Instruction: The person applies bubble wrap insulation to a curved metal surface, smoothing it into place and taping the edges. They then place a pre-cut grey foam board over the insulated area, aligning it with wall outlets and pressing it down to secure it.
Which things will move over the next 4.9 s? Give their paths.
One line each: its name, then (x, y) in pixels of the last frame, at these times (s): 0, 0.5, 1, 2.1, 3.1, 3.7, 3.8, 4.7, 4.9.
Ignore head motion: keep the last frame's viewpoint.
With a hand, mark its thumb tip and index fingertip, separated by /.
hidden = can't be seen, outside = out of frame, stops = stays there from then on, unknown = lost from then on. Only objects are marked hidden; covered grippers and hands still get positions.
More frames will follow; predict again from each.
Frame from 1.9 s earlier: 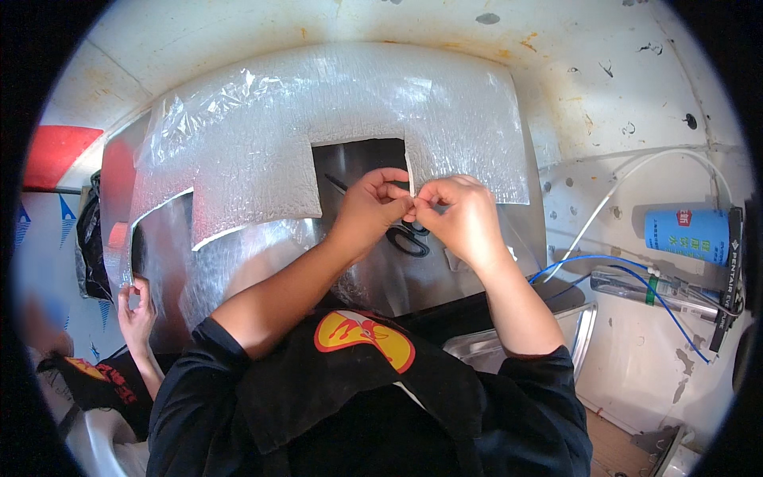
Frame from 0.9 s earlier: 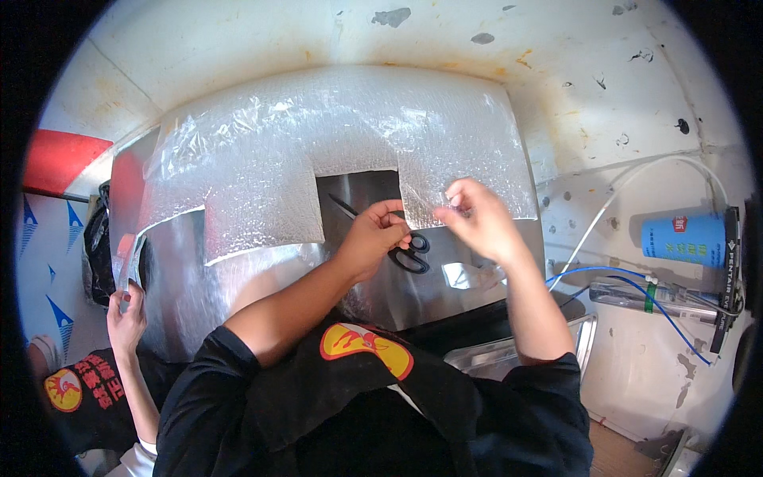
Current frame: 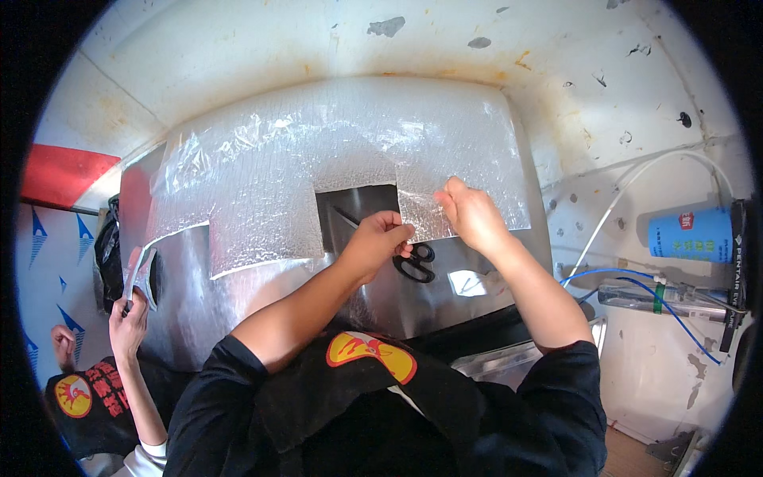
silver foil insulation sheet with cut-outs: (334, 157) (336, 159) (338, 158) (353, 158) (393, 136) (429, 136) (430, 133) (437, 153) (434, 151)
clear plastic backing film: (423, 191) (430, 181) (431, 169) (424, 159) (473, 177) (493, 189) (491, 191) (487, 139) (488, 147)
left hand: (413, 228)/(412, 227) (413, 231)/(412, 232) (411, 232)/(410, 233) (397, 235)/(395, 237) (475, 194)/(507, 131) (481, 197)/(473, 187) (485, 191)/(474, 183) (479, 118)/(463, 111) (480, 127)/(468, 127)
right hand: (436, 199)/(451, 202) (445, 183)/(456, 187) (462, 158)/(470, 175) (461, 167)/(464, 165) (486, 140)/(481, 140) (468, 209)/(455, 211) (466, 205)/(453, 206) (461, 212)/(454, 206) (530, 204)/(523, 198)

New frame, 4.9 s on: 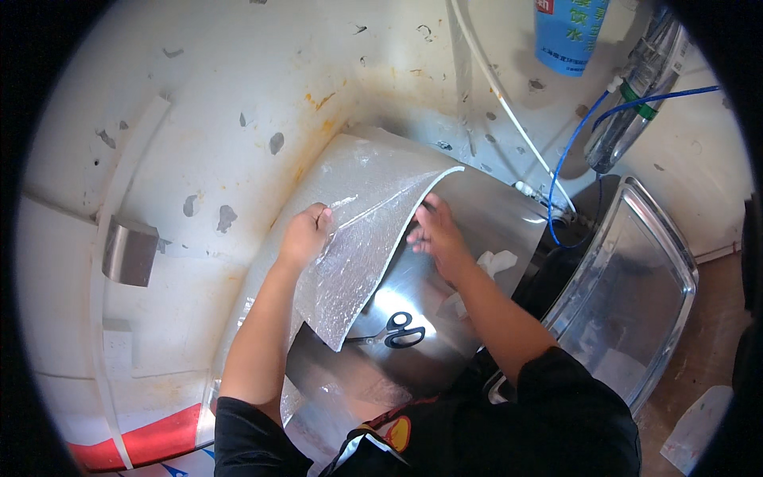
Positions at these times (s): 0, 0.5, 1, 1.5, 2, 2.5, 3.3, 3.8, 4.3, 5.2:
silver foil insulation sheet with cut-outs: (322, 262) (327, 248) (347, 233) (354, 241) (354, 240) (323, 259) (324, 268) (312, 277) (305, 285) (320, 302)
clear plastic backing film: (352, 209) (332, 194) (347, 175) (345, 177) (377, 173) (325, 209) (341, 220) (336, 216) (314, 229) (284, 237)
left hand: (326, 210)/(325, 216) (416, 178)/(398, 180) (414, 168)/(402, 168) (418, 187)/(404, 184) (375, 162)/(364, 166) (297, 157)/(292, 174) (329, 217)/(303, 222) (340, 225)/(329, 234) (302, 203)/(294, 212) (274, 179)/(270, 184)
right hand: (412, 214)/(415, 207) (410, 208)/(411, 194) (406, 218)/(406, 207) (413, 229)/(412, 219) (414, 235)/(414, 230) (425, 235)/(425, 232) (437, 236)/(446, 232) (394, 270)/(390, 283) (374, 276)/(385, 303) (419, 300)/(426, 318)

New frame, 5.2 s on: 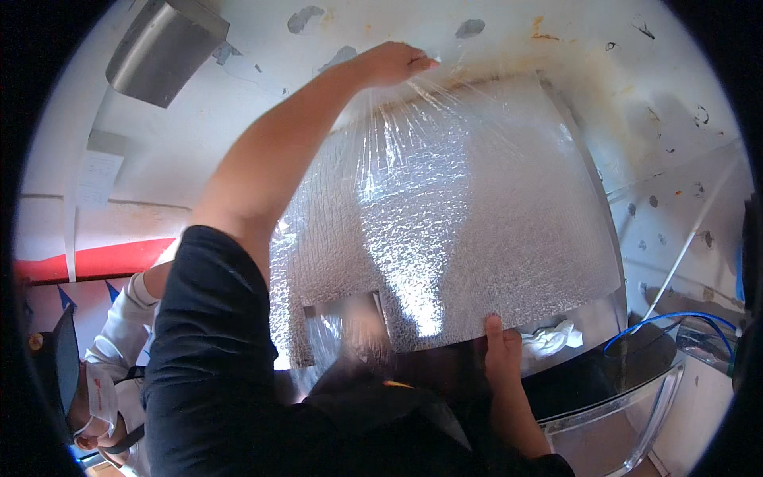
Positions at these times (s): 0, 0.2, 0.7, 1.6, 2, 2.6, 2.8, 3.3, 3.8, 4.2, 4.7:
silver foil insulation sheet with cut-outs: (387, 233) (381, 239) (426, 222) (462, 208) (480, 210) (502, 229) (512, 234) (519, 234) (529, 244) (536, 247) (540, 249)
clear plastic backing film: (399, 131) (394, 123) (416, 115) (495, 142) (505, 117) (545, 133) (552, 134) (551, 146) (579, 155) (588, 163) (588, 163)
left hand: (442, 63)/(426, 62) (447, 68)/(440, 56) (540, 136)/(553, 105) (536, 145)/(538, 138) (533, 160)/(554, 160) (580, 209)/(586, 203) (584, 214)/(587, 209) (589, 217)/(593, 222) (612, 233)/(615, 228) (612, 242)/(619, 237) (608, 229)/(616, 230)
right hand: (490, 317)/(480, 336) (485, 317)/(475, 336) (455, 324)/(450, 327) (567, 175)/(555, 164) (578, 216)/(566, 191) (580, 229)/(574, 219) (587, 238)/(578, 223) (604, 264)/(590, 252) (600, 259)/(602, 236) stops

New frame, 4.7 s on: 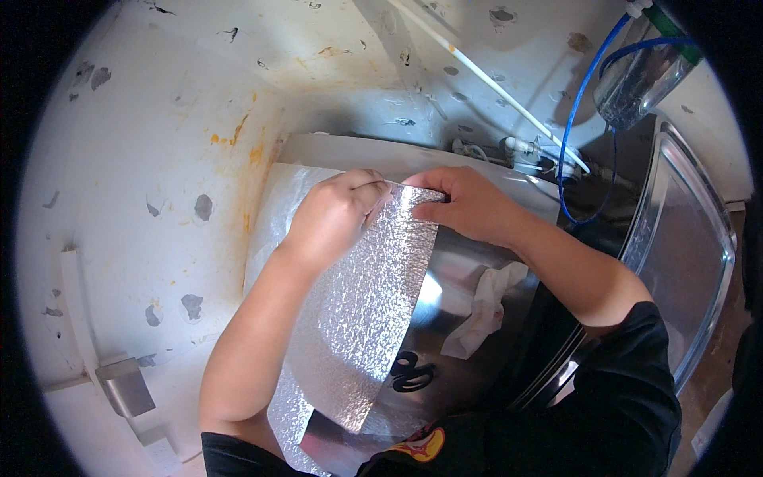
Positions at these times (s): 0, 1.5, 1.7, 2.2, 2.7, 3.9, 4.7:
silver foil insulation sheet with cut-outs: (334, 304) (347, 307) (345, 308) (341, 317) (334, 316) (326, 321) (316, 313)
clear plastic backing film: (277, 221) (288, 227) (279, 239) (277, 241) (279, 227) (275, 223) (269, 216)
left hand: (375, 201)/(383, 190) (389, 195)/(392, 187) (367, 187)/(365, 180) (385, 216)/(391, 202) (381, 208)/(395, 192) (387, 221)/(392, 202) (378, 196)/(383, 182)
right hand: (418, 215)/(406, 196) (411, 213)/(402, 207) (412, 217)/(400, 208) (410, 226)/(403, 207) (405, 215)/(395, 208) (401, 218)/(409, 219) (393, 236)/(394, 221)

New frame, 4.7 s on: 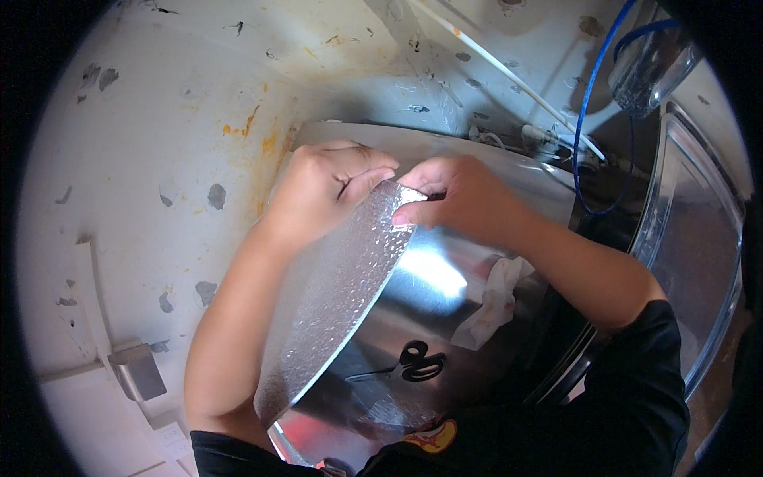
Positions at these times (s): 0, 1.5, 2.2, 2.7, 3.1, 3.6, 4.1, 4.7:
silver foil insulation sheet with cut-outs: (322, 298) (301, 312) (329, 311) (334, 315) (330, 319) (315, 309) (308, 298) (320, 299)
clear plastic backing film: (277, 203) (260, 212) (278, 199) (279, 213) (275, 211) (259, 218) (252, 255) (267, 239)
left hand: (385, 182)/(390, 168) (375, 196)/(382, 181) (388, 195)/(397, 180) (399, 203)/(408, 181) (402, 192)/(397, 187) (357, 159)/(353, 160) (235, 137)/(241, 140) (279, 191)/(279, 180)
right hand: (400, 222)/(402, 207) (381, 212)/(375, 208) (416, 203)/(416, 199) (420, 202)/(418, 194) (415, 203)/(410, 194) (393, 207)/(392, 197) (413, 202)/(414, 196) (442, 200)/(433, 179)

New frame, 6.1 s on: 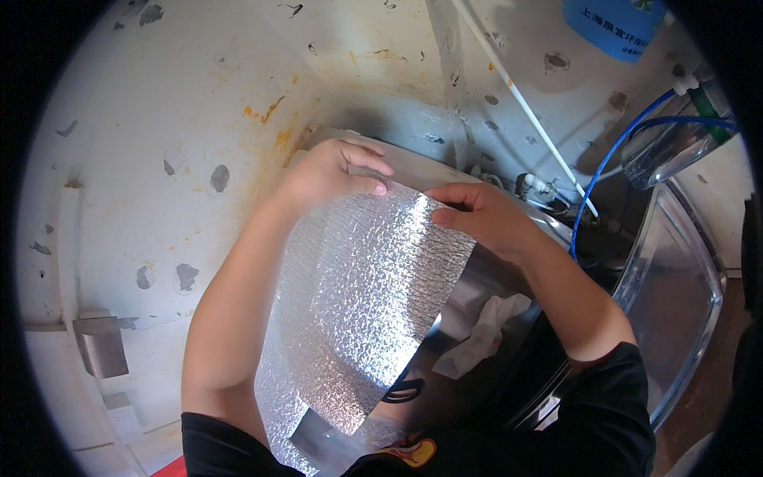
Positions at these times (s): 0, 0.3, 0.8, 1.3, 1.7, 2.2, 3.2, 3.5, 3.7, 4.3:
silver foil insulation sheet with cut-outs: (340, 304) (337, 306) (336, 305) (323, 304) (320, 301) (323, 300) (336, 305) stops
clear plastic backing film: (298, 244) (277, 223) (312, 252) (305, 231) (307, 240) (308, 230) (285, 210) (282, 205) (286, 203) (290, 200)
left hand: (379, 190)/(387, 176) (382, 201)/(383, 200) (369, 188)/(365, 179) (318, 186)/(319, 185) (298, 202)/(301, 201) (297, 175)/(297, 171) (369, 193)/(375, 183) (381, 195)/(388, 190) (385, 200)/(392, 195) (387, 197)/(393, 193)
right hand: (432, 219)/(417, 205) (432, 223)/(409, 204) (434, 229)/(412, 207) (450, 236)/(420, 211) (466, 242)/(444, 227) (430, 185)/(434, 195) (397, 190)/(397, 195) (400, 207)/(397, 206) (408, 217)/(404, 214) (416, 220)/(412, 202)

